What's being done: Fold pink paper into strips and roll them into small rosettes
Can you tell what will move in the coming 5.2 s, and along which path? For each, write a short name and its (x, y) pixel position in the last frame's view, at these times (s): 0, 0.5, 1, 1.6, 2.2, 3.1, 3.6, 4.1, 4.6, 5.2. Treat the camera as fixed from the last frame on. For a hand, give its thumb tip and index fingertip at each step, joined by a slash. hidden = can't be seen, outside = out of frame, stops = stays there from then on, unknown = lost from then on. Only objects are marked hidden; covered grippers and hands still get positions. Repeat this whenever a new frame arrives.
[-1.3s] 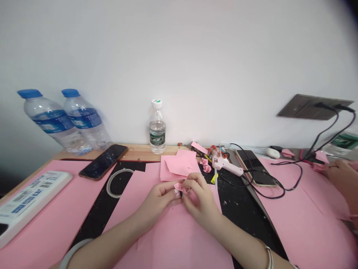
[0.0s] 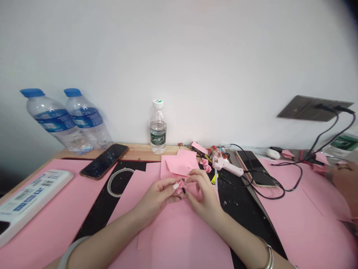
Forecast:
pink paper rosette: (181, 188) (182, 186) (183, 187) (180, 194) (180, 198) (183, 186) (182, 193) stops
left hand: (181, 186)/(186, 182) (184, 188)/(191, 179) (185, 190)/(191, 177) (181, 189)/(190, 183) (183, 191)/(187, 198) (183, 189)/(186, 184) (185, 190)/(192, 187) (182, 187)/(189, 186) (182, 187)/(185, 193) (182, 188)/(185, 194)
right hand: (189, 190)/(185, 185) (189, 193)/(184, 186) (190, 192)/(185, 188) (188, 196)/(181, 194) (189, 197)/(179, 195) (190, 191)/(185, 187) (190, 195)/(183, 192) (191, 194)/(185, 189) (190, 193)/(183, 192) (188, 195)/(183, 193)

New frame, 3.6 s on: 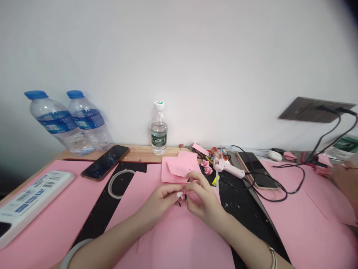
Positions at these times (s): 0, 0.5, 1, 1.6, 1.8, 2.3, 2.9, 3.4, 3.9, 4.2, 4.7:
pink paper rosette: (182, 195) (181, 192) (181, 193) (181, 194) (181, 193) (181, 195) (179, 202) (181, 190) stops
left hand: (186, 192)/(192, 189) (183, 188)/(190, 187) (183, 189)/(185, 195) (183, 190)/(186, 196) (183, 189)/(184, 198) (183, 191)/(187, 198) (184, 195)/(183, 207) (183, 191)/(189, 185) (183, 193)/(182, 191) (182, 189)/(180, 197) (182, 189)/(183, 193)
right hand: (191, 197)/(184, 194) (191, 196)/(185, 191) (190, 195)/(184, 194) (189, 197)/(184, 194) (190, 197)/(184, 194) (191, 198)/(184, 197) (189, 204)/(179, 204) (190, 194)/(184, 193) stops

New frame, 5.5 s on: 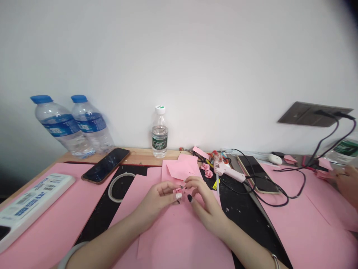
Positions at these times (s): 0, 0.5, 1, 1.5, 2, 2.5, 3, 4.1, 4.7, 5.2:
pink paper rosette: (178, 192) (180, 192) (180, 193) (181, 191) (175, 187) (174, 185) stops
pale pink hot glue gun: (226, 170) (226, 170) (226, 170) (226, 170) (222, 167) (228, 162) (208, 180) (201, 183) (199, 186) (222, 161)
left hand: (183, 193)/(182, 191) (184, 195)/(185, 188) (184, 198)/(184, 194) (184, 196)/(184, 192) (179, 189)/(177, 184) (178, 189)/(175, 183) (177, 188)/(173, 182) (177, 190)/(174, 186) stops
right hand: (194, 199)/(184, 190) (190, 197)/(185, 194) (191, 197)/(187, 196) (190, 196)/(187, 197) (226, 173)/(221, 160) (227, 169)/(225, 168) (210, 194)/(207, 190) (204, 195)/(200, 195) (201, 191)/(208, 197) (220, 166)/(220, 162)

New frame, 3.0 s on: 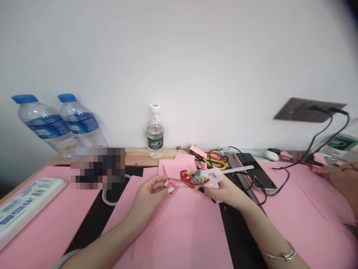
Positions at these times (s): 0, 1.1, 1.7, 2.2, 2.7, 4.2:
pink paper rosette: (170, 184) (170, 184) (169, 184) (169, 184) (172, 187) (177, 192)
pale pink hot glue gun: (205, 179) (198, 182) (196, 186) (219, 159) (219, 164) (221, 167)
left hand: (173, 188)/(170, 182) (174, 190)/(171, 186) (173, 188)/(170, 186) (173, 188)/(171, 186) (176, 192)/(173, 188) (182, 198)/(177, 197)
right hand: (207, 193)/(204, 189) (202, 194)/(198, 194) (199, 191)/(205, 196) (217, 164)/(217, 160) (221, 168)/(223, 158) (187, 194)/(183, 192)

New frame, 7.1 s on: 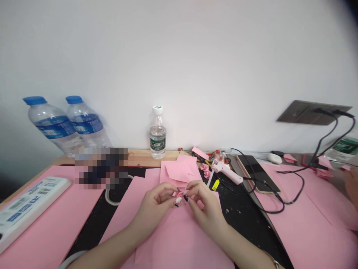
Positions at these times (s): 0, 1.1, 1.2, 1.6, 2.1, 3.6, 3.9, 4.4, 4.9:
right hand: (190, 197)/(187, 199) (189, 199)/(184, 197) (188, 198)/(184, 196) (184, 198)/(185, 195) (183, 196)/(185, 194) (189, 199)/(186, 206) stops

